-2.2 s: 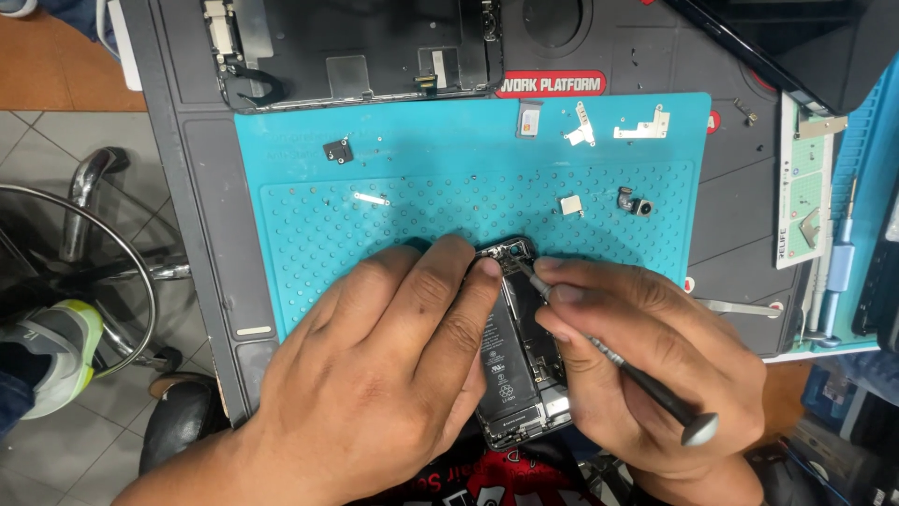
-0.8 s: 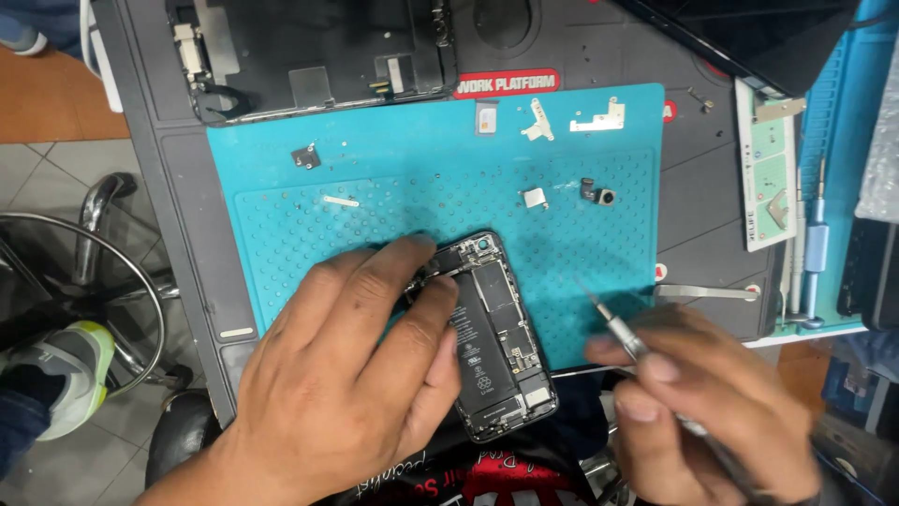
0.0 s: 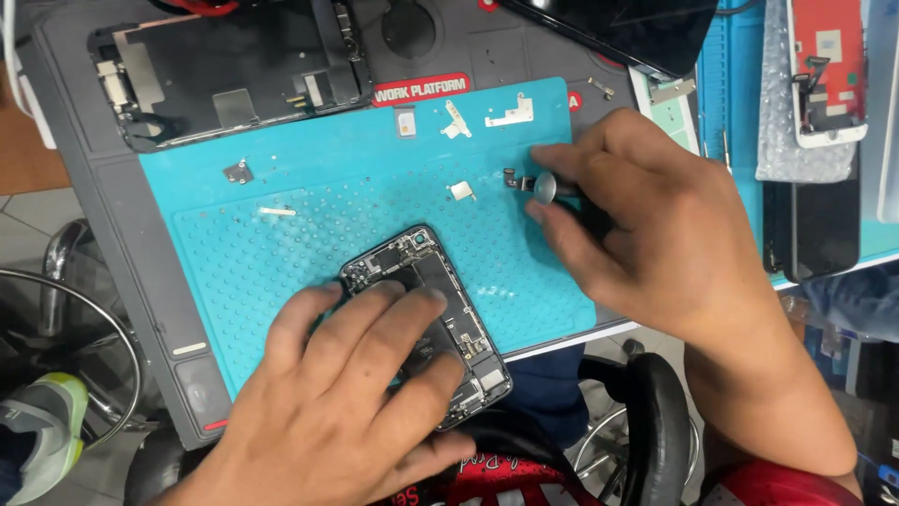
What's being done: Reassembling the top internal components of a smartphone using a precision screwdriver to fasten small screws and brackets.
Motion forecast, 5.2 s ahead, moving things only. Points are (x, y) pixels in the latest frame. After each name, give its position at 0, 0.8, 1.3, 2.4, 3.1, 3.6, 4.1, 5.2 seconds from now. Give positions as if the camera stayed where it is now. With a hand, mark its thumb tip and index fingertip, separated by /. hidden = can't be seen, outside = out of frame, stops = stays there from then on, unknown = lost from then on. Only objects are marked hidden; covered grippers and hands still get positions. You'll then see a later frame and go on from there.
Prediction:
precision screwdriver with black grip: (559, 193) (552, 203) (516, 387) (540, 312) (508, 278) (469, 298) (597, 341) (508, 338)
small camera module with flex cable: (521, 181) (517, 193) (479, 313) (436, 239) (436, 242) (431, 242) (436, 241) (439, 237)
left hand: (483, 451)/(442, 363) (441, 499)/(416, 399) (454, 365)/(433, 320) (421, 248)/(388, 270) (421, 253)/(399, 258) (398, 286)/(390, 251) (405, 251)/(399, 240) (401, 249)/(403, 233)
right hand: (545, 209)/(541, 161) (548, 211)/(542, 187) (516, 357)/(495, 318) (532, 283)/(513, 263) (494, 271)/(447, 240) (483, 282)/(447, 243) (596, 375)/(549, 294) (475, 324)/(476, 309)

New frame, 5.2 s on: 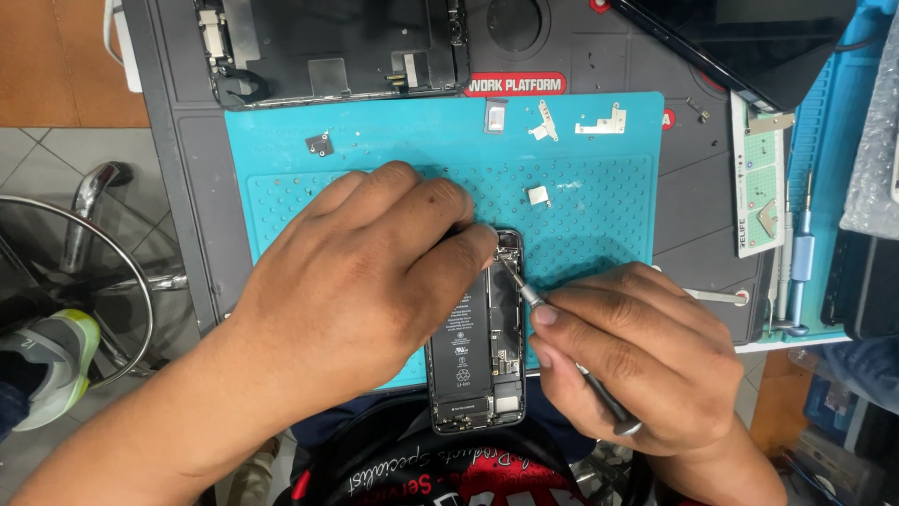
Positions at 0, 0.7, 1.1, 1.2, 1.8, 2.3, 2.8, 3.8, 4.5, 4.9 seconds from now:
precision screwdriver with black grip: (576, 360) (576, 359) (574, 360) (574, 360) (576, 353) (577, 353) (572, 351) (563, 349) (598, 355) (586, 346)
left hand: (472, 250)/(476, 233) (474, 248)/(477, 232) (475, 249)/(477, 233) (474, 247)/(475, 234) (468, 244)/(475, 233) (470, 236)/(476, 230) (474, 237)/(477, 233) (478, 234)/(476, 236) (494, 252)/(486, 245) (488, 259)/(491, 246)
right hand: (542, 339)/(543, 323) (544, 336)/(543, 319) (542, 340)/(543, 324) (542, 339)/(542, 324) (546, 335)/(544, 317) (546, 336)/(545, 318) (543, 334)/(538, 319) (540, 346)/(533, 324) (567, 337)/(571, 319) (558, 334)/(558, 317)

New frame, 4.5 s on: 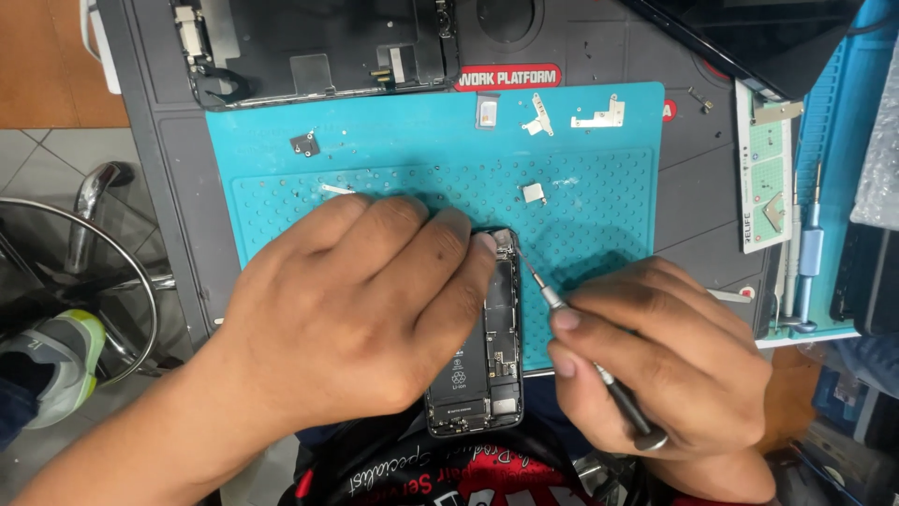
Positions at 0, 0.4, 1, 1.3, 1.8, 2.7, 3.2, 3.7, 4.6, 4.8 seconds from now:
precision screwdriver with black grip: (594, 363) (582, 353) (577, 356) (597, 346) (598, 344) (594, 350) (611, 349) (817, 255) (585, 224) (605, 244)
opened smartphone body: (473, 335) (475, 333) (476, 336) (476, 337) (477, 336) (487, 341) (486, 341) (485, 351) (467, 349) (463, 348)
left hand: (484, 258)/(476, 250) (478, 264)/(482, 250) (472, 264)/(488, 246) (501, 285)/(497, 240) (494, 267)/(498, 239) (497, 262)/(503, 245) (526, 313)/(507, 243) (494, 284)/(492, 243) (409, 307)/(409, 301) (406, 305)/(414, 297)
right hand: (561, 343)/(566, 324) (553, 340)/(553, 322) (551, 337)/(548, 325) (566, 334)/(568, 315) (564, 327)/(570, 313) (562, 331)/(562, 317) (581, 338)/(592, 311) (815, 300)/(763, 229) (537, 205)/(543, 196) (541, 223)/(541, 214)

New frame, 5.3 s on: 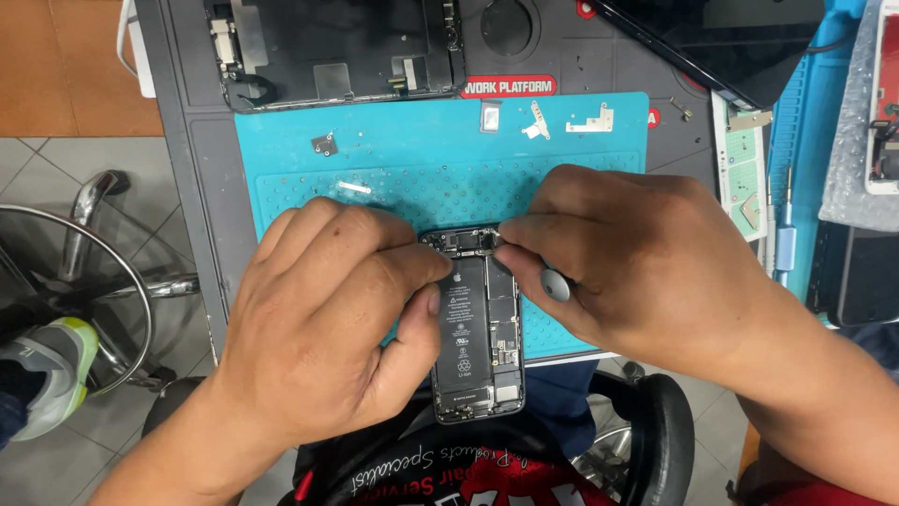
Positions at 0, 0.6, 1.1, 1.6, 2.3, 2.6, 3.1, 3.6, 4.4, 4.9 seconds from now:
precision screwdriver with black grip: (558, 287) (573, 301) (751, 289) (727, 278) (644, 240) (624, 234) (626, 220) (635, 193) (733, 208) (626, 248)
left hand: (428, 283)/(434, 271) (433, 280)/(450, 263) (466, 305)/(501, 236) (478, 303)/(501, 232) (462, 289)/(490, 247) (477, 289)/(506, 242) (473, 292)/(503, 243) (470, 292)/(502, 244) (467, 293)/(502, 249) (465, 291)/(477, 249)
right hand: (507, 252)/(513, 246) (529, 251)/(520, 230) (751, 300)/(692, 250) (732, 289)/(694, 218) (620, 243)/(772, 227) (596, 247)/(742, 237) (610, 225)/(741, 221) (634, 181)/(757, 167) (752, 210)/(793, 193) (514, 269)/(515, 225)

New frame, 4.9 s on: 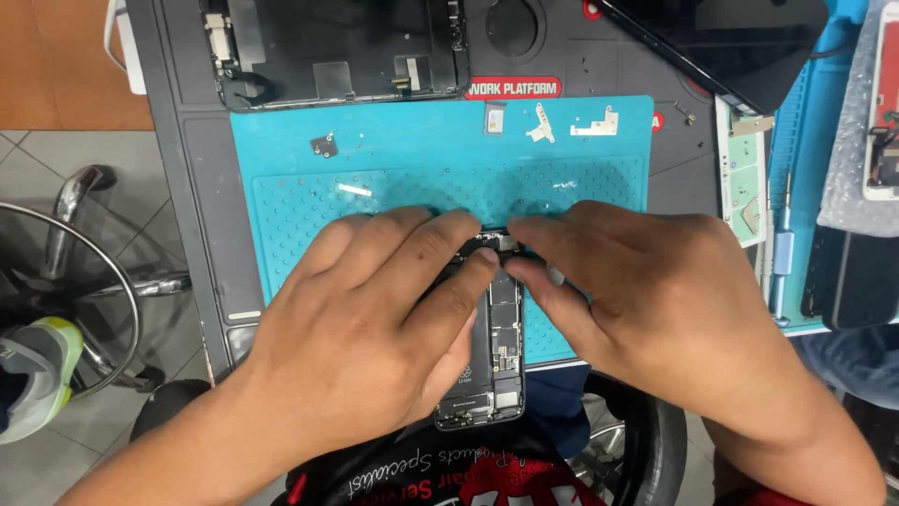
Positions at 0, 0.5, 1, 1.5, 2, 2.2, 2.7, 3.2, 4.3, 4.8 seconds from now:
precision screwdriver with black grip: (634, 253) (549, 284) (547, 289) (546, 272) (541, 287) (543, 284) (543, 281) (549, 283) (575, 253) (581, 266)
right hand: (519, 273)/(520, 228) (514, 256)/(523, 244) (511, 259)/(527, 240) (517, 254)/(533, 236) (527, 249)/(546, 243) (526, 245)/(540, 238) (522, 239)/(538, 240) (543, 239)/(557, 245) (518, 256)/(523, 269) (534, 249)/(533, 238)

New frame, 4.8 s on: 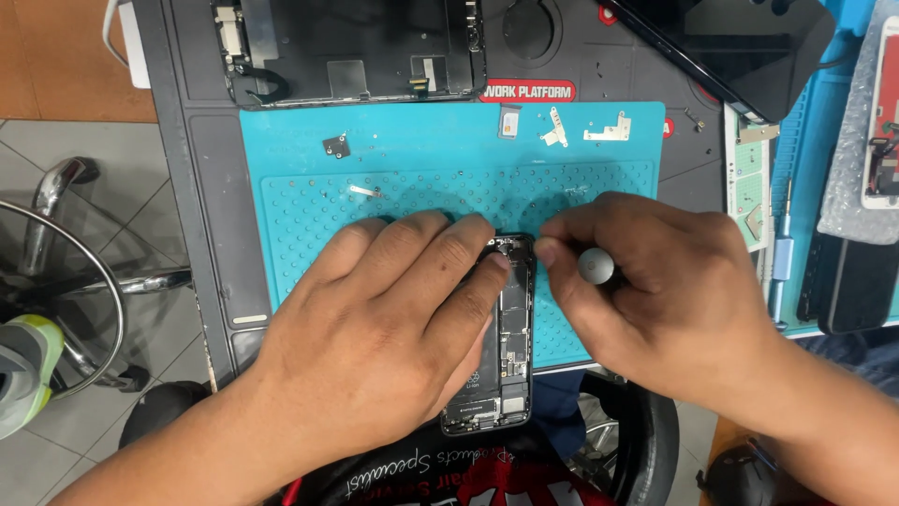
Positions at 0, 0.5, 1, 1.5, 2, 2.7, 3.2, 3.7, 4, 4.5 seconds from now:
precision screwdriver with black grip: (600, 268) (632, 325) (577, 286) (579, 270) (574, 270) (564, 283) (601, 284) (727, 266) (688, 258) (664, 286)
opened smartphone body: (487, 335) (498, 328) (504, 334) (509, 340) (505, 340) (509, 348) (511, 345) (510, 333) stops
small square metal camera bracket: (521, 252) (521, 248) (521, 245) (518, 248) (525, 248) (528, 254) (542, 253) (537, 245) stops
left hand: (488, 294)/(493, 261) (494, 295)/(506, 255) (503, 300)/(512, 254) (504, 311)/(510, 257) (505, 308)/(510, 258) (508, 307)/(514, 267) (509, 311)/(518, 250) (524, 298)/(529, 244) (518, 288)/(528, 241) (528, 283)/(527, 238)
right hand: (552, 252)/(550, 240) (593, 300)/(583, 274) (543, 265)/(533, 238) (529, 258)/(526, 243) (536, 257)/(536, 241) (546, 266)/(535, 251) (586, 274)/(557, 249) (735, 278)/(745, 242) (683, 265)/(776, 248) (636, 300)/(805, 301)

